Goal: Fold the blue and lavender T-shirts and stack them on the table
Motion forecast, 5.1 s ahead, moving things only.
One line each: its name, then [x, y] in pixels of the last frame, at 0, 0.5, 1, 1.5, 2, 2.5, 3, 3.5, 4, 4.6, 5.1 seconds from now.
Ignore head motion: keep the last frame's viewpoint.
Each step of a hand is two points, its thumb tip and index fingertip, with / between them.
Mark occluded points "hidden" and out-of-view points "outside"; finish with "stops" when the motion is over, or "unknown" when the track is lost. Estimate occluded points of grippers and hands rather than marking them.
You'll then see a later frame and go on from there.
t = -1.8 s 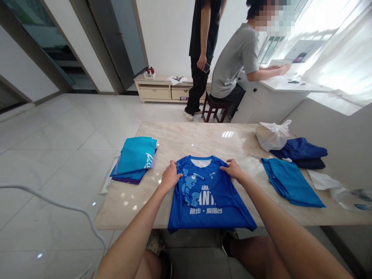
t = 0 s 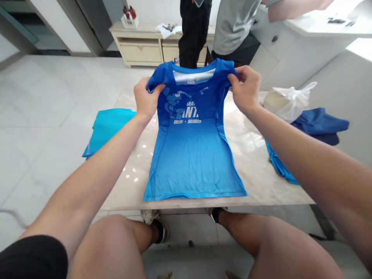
royal blue gradient T-shirt: [194, 136] [195, 155] [195, 159] [194, 157] [193, 159] [186, 163] [175, 161] stops
left hand: [163, 87]/[159, 88] [156, 169]/[165, 169] [187, 191]/[190, 185] [239, 170]/[223, 164] [226, 173]/[225, 177] [220, 180]/[212, 183] [185, 175]/[186, 175] [189, 169]/[190, 169] [189, 178]/[191, 181] [190, 177]/[191, 181] [184, 171]/[187, 174]
right hand: [230, 77]/[227, 77] [236, 167]/[230, 167] [227, 165]/[223, 164] [246, 156]/[243, 154] [236, 157]/[237, 159] [220, 150]/[221, 154] [203, 128]/[208, 138] [195, 128]/[200, 138] [208, 126]/[208, 136] [206, 126]/[207, 137] [205, 126]/[206, 136]

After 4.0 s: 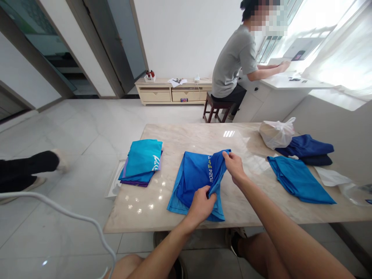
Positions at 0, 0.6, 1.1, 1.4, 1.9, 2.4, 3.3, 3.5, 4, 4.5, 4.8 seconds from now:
royal blue gradient T-shirt: [198, 182] [197, 182] [197, 181] [197, 182] [197, 181] [196, 182] [194, 184] [192, 184] [195, 191] [198, 191] [198, 191]
left hand: [213, 195]/[215, 198] [215, 193]/[216, 197] [209, 188]/[211, 191] [213, 189]/[211, 191] [212, 184]/[210, 194] [211, 187]/[210, 191] [174, 188]/[169, 184] [173, 193]/[170, 190] [182, 180]/[177, 179] [196, 179]/[190, 184] [196, 177]/[189, 186]
right hand: [223, 151]/[223, 159] [221, 151]/[222, 159] [220, 151]/[222, 159] [220, 151]/[222, 159] [220, 151]/[222, 158] [217, 151]/[218, 159] [213, 170]/[213, 173] [206, 185]/[206, 184] [212, 197]/[214, 199] [206, 184]/[210, 187] [205, 182]/[208, 185]

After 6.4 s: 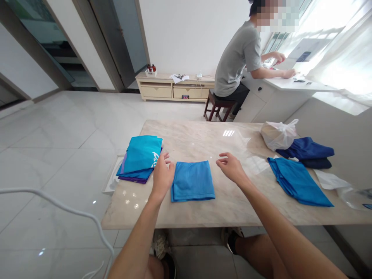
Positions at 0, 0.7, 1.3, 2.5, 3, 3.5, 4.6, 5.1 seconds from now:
royal blue gradient T-shirt: [192, 181] [195, 180] [193, 176] [367, 212] [326, 192] [301, 179] stops
turquoise T-shirt with white print and green logo: [143, 153] [143, 153] [143, 153] [143, 153] [143, 153] [143, 153] [148, 148] [201, 138]
left hand: [171, 161]/[170, 153] [182, 178]/[183, 177] [181, 174]/[181, 173] [216, 173]/[214, 173] [215, 175]/[212, 174] [189, 169]/[191, 169] [131, 156]/[132, 160] [153, 157]/[153, 160]
right hand: [216, 161]/[217, 157] [204, 171]/[208, 175] [200, 165]/[201, 170] outside unknown

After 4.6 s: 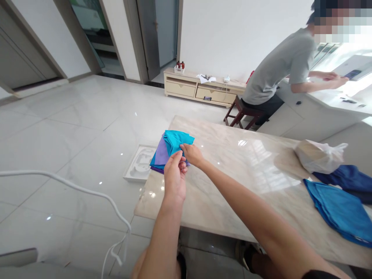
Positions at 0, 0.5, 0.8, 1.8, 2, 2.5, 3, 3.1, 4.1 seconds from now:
turquoise T-shirt with white print and green logo: [177, 143] [239, 144] [238, 188] [218, 185] [219, 176] [243, 183] [221, 190] [218, 194] [211, 168]
left hand: [184, 150]/[181, 154] [206, 156]/[203, 159] [232, 176]/[228, 171] [231, 175]/[228, 181] [230, 168]/[226, 172] [237, 176]/[234, 174] [236, 181]/[236, 184] [230, 183]/[230, 185] [213, 160]/[211, 156]
right hand: [181, 147]/[181, 152] [260, 136]/[252, 144] [256, 166]/[250, 172] [248, 173]/[244, 174] [272, 165]/[265, 165] [265, 164]/[261, 166] [256, 174]/[250, 173] [253, 180]/[247, 179] [264, 175]/[256, 172]

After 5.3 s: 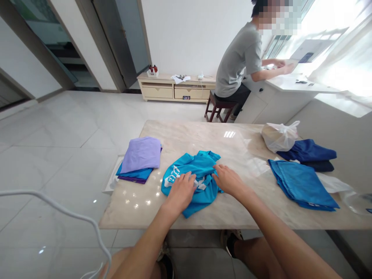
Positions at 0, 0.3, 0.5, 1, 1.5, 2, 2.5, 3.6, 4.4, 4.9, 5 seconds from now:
turquoise T-shirt with white print and green logo: [195, 181] [194, 182] [201, 197] [199, 208] [202, 210] [198, 203] [197, 203] [208, 169] [213, 200] [210, 202] [211, 203]
left hand: [194, 188]/[196, 177] [192, 194]/[188, 183] [195, 196]/[191, 197] [195, 194]/[198, 181] [189, 192]/[191, 190] [169, 158]/[170, 160] [179, 195]/[175, 192] [193, 178]/[198, 171] [198, 198]/[195, 183] [188, 180]/[187, 176] [191, 176]/[190, 171]
right hand: [213, 174]/[213, 171] [212, 175]/[211, 172] [211, 177]/[208, 167] [214, 189]/[205, 172] [213, 192]/[211, 190] [206, 187]/[209, 181] [223, 162]/[225, 167] [236, 179]/[235, 177] [227, 189]/[222, 178] [227, 181]/[222, 176] [226, 181]/[222, 175]

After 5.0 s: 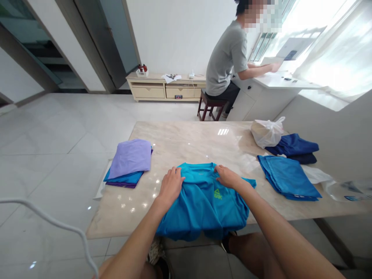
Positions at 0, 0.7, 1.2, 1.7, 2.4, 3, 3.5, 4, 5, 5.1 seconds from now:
turquoise T-shirt with white print and green logo: [203, 202] [210, 203] [210, 206] [210, 206] [215, 218] outside [247, 231] outside [233, 250] [220, 206]
left hand: [182, 177]/[181, 173] [182, 189]/[181, 181] [183, 194]/[183, 192] [180, 193]/[185, 186] [187, 207]/[184, 207] outside/[160, 249] unknown
right hand: [218, 179]/[214, 174] [222, 181]/[220, 173] [218, 186]/[216, 183] [217, 182]/[216, 180] [226, 190]/[226, 190] [370, 204]/outside unknown

